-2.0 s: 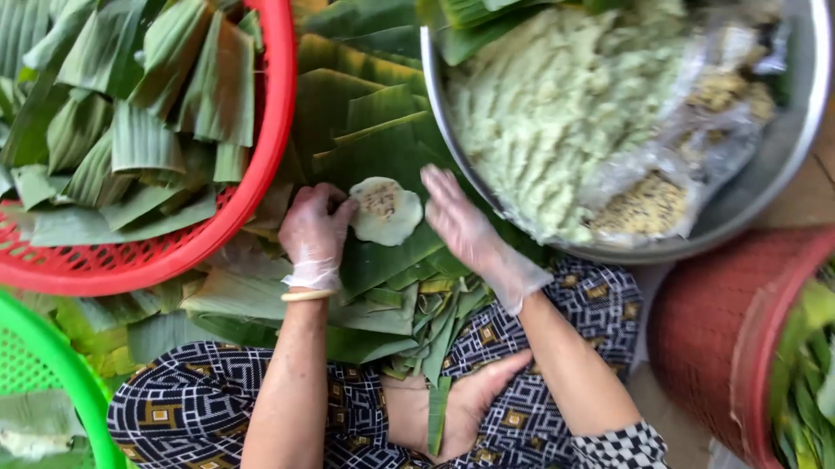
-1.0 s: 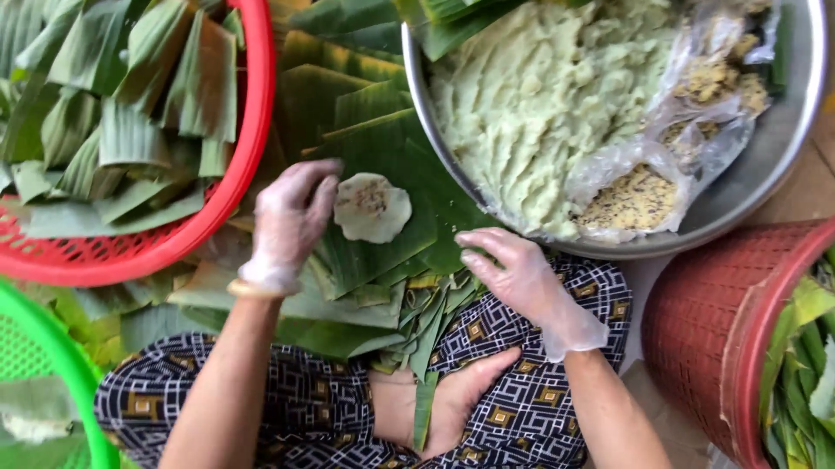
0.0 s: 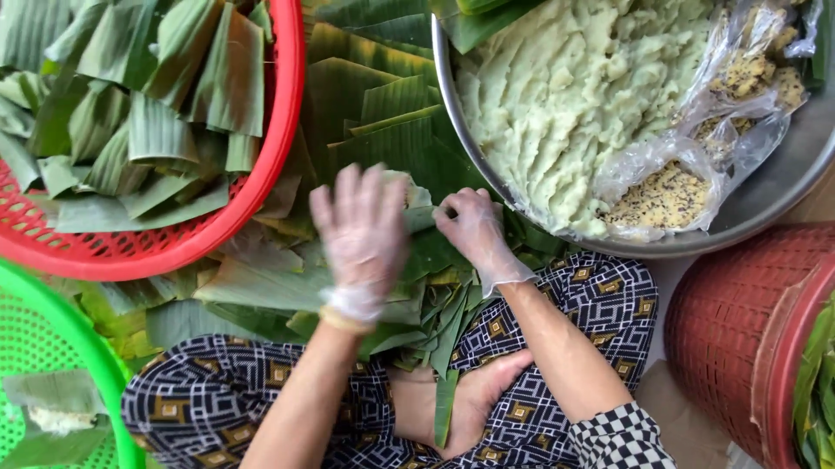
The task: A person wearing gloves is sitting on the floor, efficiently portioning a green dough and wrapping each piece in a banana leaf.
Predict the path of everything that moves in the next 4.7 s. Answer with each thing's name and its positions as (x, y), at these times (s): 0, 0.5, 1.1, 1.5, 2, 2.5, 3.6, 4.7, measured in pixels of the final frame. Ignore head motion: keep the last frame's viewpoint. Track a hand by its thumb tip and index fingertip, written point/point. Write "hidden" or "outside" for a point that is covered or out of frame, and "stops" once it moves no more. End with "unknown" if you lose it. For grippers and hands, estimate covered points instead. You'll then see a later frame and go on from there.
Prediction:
banana leaf wrapper: (417, 219) (415, 221) (381, 202) (387, 231) (415, 228) (414, 228) (402, 240) (345, 250)
left hand: (391, 212)/(404, 182) (422, 181)/(406, 136) (365, 182)/(361, 157) (359, 222)/(357, 229) (362, 277)/(376, 252) (353, 271)/(334, 274) (356, 278)/(340, 279) (313, 241)/(350, 194)
right hand: (434, 214)/(443, 216) (428, 193)/(421, 163) (392, 166)/(370, 131) (394, 219)/(404, 220) (344, 204)/(342, 164) (342, 202)/(337, 161) (356, 200)/(359, 158) (327, 313)/(323, 261)

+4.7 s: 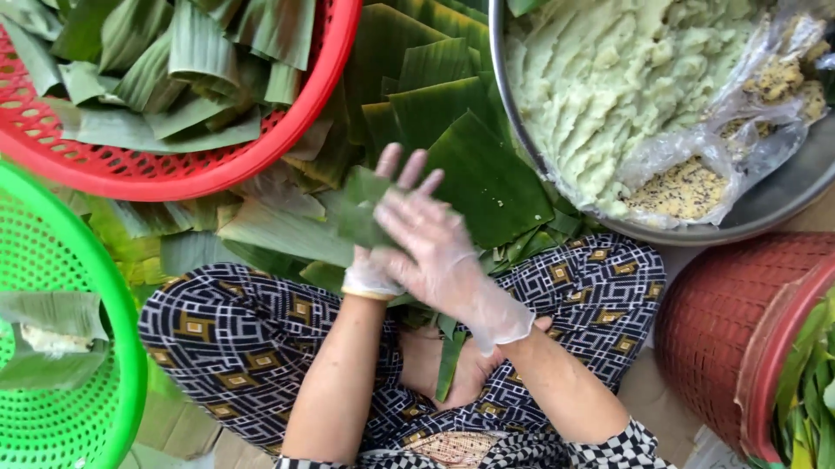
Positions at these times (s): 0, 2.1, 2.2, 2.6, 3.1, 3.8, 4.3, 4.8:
banana leaf wrapper: (365, 211) (50, 289) stops
left hand: (359, 186)/(394, 146) outside outside (78, 343)/(62, 343) (571, 387)/(594, 335) (466, 172)/(466, 121) (448, 151)/(446, 109) (453, 155)/(450, 125)
right hand: (370, 257)/(370, 206) (745, 263)/(742, 261) (729, 266)/(722, 270) (697, 230)/(683, 244) (704, 295)/(691, 275) (568, 125)/(569, 127) (611, 223)/(621, 221) (572, 121)/(576, 131)

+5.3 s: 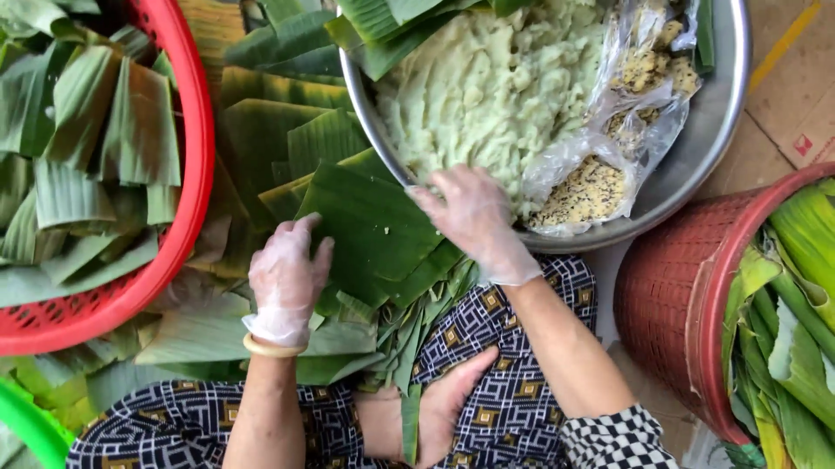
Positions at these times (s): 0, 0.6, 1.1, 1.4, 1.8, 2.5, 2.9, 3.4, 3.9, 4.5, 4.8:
green dough portion: hidden hidden (415, 265) (326, 229) (325, 242) (324, 232) (327, 228) (336, 243) (336, 243) (336, 243) (331, 232)
banana leaf wrapper: (303, 191) (303, 191) (289, 209) (299, 205) (332, 217) stops
left hand: (333, 242)/(319, 218) (444, 222)/(445, 226) (306, 248)/(285, 241) (267, 218)/(252, 187) (303, 248)/(287, 214) (328, 254)/(317, 222) (340, 248)/(337, 238) (307, 264)/(296, 226) (310, 277)/(297, 236) (319, 268)/(308, 242) (318, 241)/(313, 228)
right hand: (416, 188)/(431, 183) (472, 231)/(469, 213) (429, 224)/(421, 245) (341, 241)/(328, 213) (343, 251)/(329, 231) (440, 129)/(440, 100) (346, 244)/(333, 236) (529, 180)/(550, 114) (597, 205)/(597, 179) (566, 200)/(560, 192) (430, 237)/(427, 221)

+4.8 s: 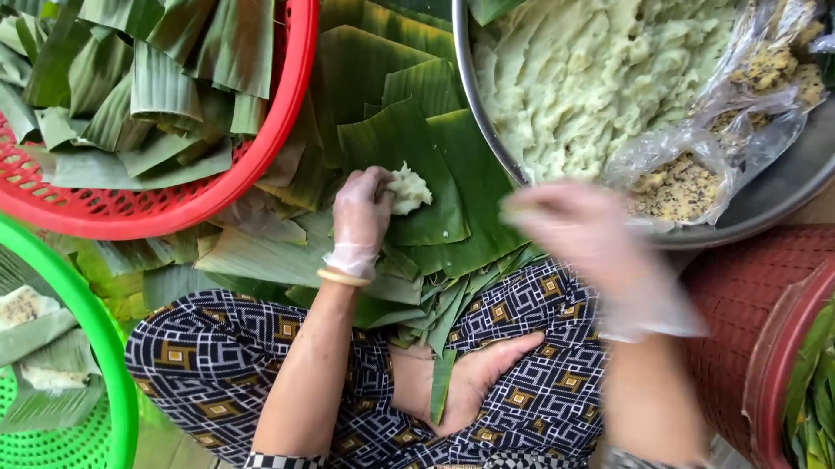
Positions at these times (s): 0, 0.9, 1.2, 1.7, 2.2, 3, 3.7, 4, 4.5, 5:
green dough portion: (407, 190) (407, 192) (410, 191) (405, 191) (400, 190) (420, 188) (416, 189) (422, 184) (421, 179) (419, 173)
banana leaf wrapper: (402, 172) (402, 172) (402, 172) (402, 172) (402, 172) (402, 172) (402, 172) (402, 172) (433, 166) (433, 143)
left hand: (391, 196)/(391, 181) (397, 205)/(387, 183) (390, 190)/(397, 175) (339, 169)/(340, 147) (373, 193)/(381, 163) (431, 204)/(419, 159) (413, 185)/(412, 184) (434, 202)/(415, 151) (459, 123)/(453, 70) (461, 126)/(457, 81)
right hand: (524, 215)/(522, 198) (430, 204)/(423, 183) (428, 188)/(420, 167) (340, 186)/(346, 134) (447, 173)/(442, 176) (544, 190)/(537, 179) (560, 157)/(570, 143) (573, 162)/(579, 145) (561, 163)/(570, 143) (542, 169)/(546, 157)

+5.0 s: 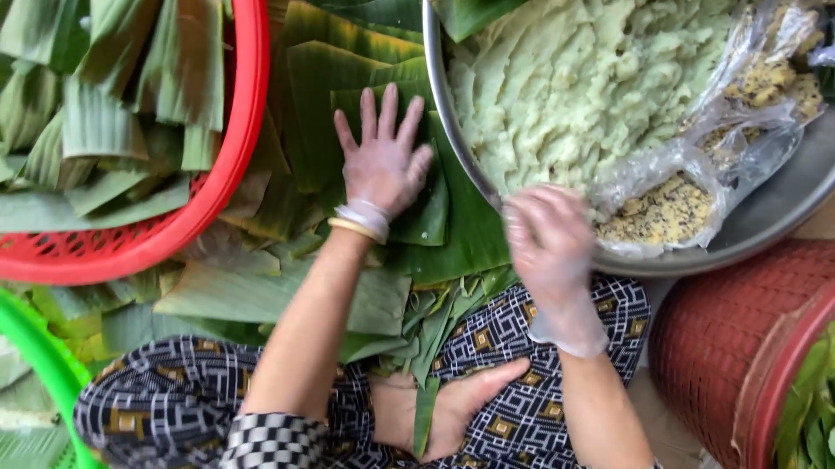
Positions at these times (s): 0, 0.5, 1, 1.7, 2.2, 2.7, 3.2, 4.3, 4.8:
green dough portion: (377, 214) (372, 211) (344, 178) (412, 253) (412, 253) (361, 243) (358, 237) (364, 251) (350, 246)
banana leaf wrapper: (398, 169) (378, 165) (378, 165) (378, 165) (398, 216) (370, 207) stops
left hand: (425, 153)/(418, 104) (382, 312)/(388, 267) (356, 266)/(355, 246) (379, 266)/(384, 251) (377, 276)/(375, 270) (355, 214)/(360, 196) (364, 214)/(373, 201) (342, 256)/(341, 245) (327, 244)/(330, 235)
right hand: (509, 208)/(513, 194) (478, 268)/(487, 218) (333, 196)/(335, 134) (659, 249)/(651, 220) (640, 224)/(640, 207) (411, 245)/(405, 234) (384, 210)/(375, 201) (385, 247)/(380, 243) (394, 226)/(396, 218)

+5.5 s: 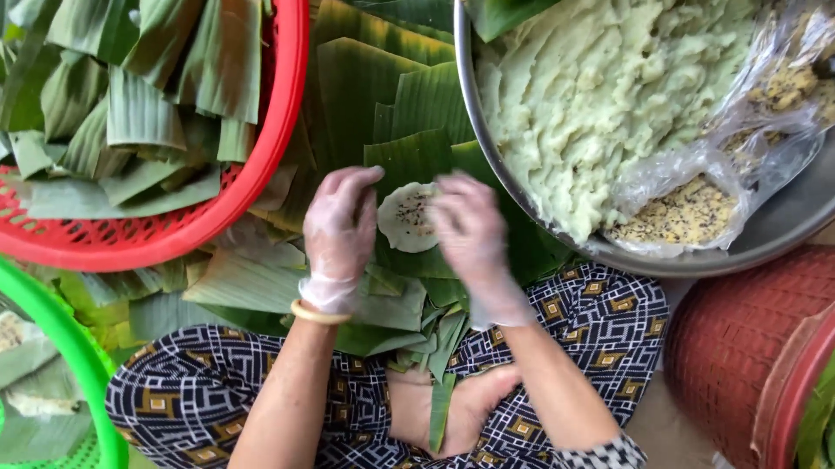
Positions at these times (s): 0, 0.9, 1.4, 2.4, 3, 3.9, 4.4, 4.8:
banana leaf wrapper: (411, 195) (417, 215) (415, 207) (428, 218) (417, 205) (401, 237) (402, 236) (411, 241)
left hand: (371, 191)/(380, 168) (391, 206)/(388, 216) (405, 266)/(406, 267) (404, 239)/(391, 236) (463, 208)/(461, 167) (368, 231)/(363, 228) (363, 256)/(353, 246) (366, 289)/(355, 280)
right hand: (422, 209)/(426, 192) (431, 202)/(429, 200) (364, 200)/(360, 153) (464, 235)/(472, 235) (461, 192)/(449, 164) (410, 235)/(399, 231) (376, 240)/(372, 193) (370, 232)/(365, 189)

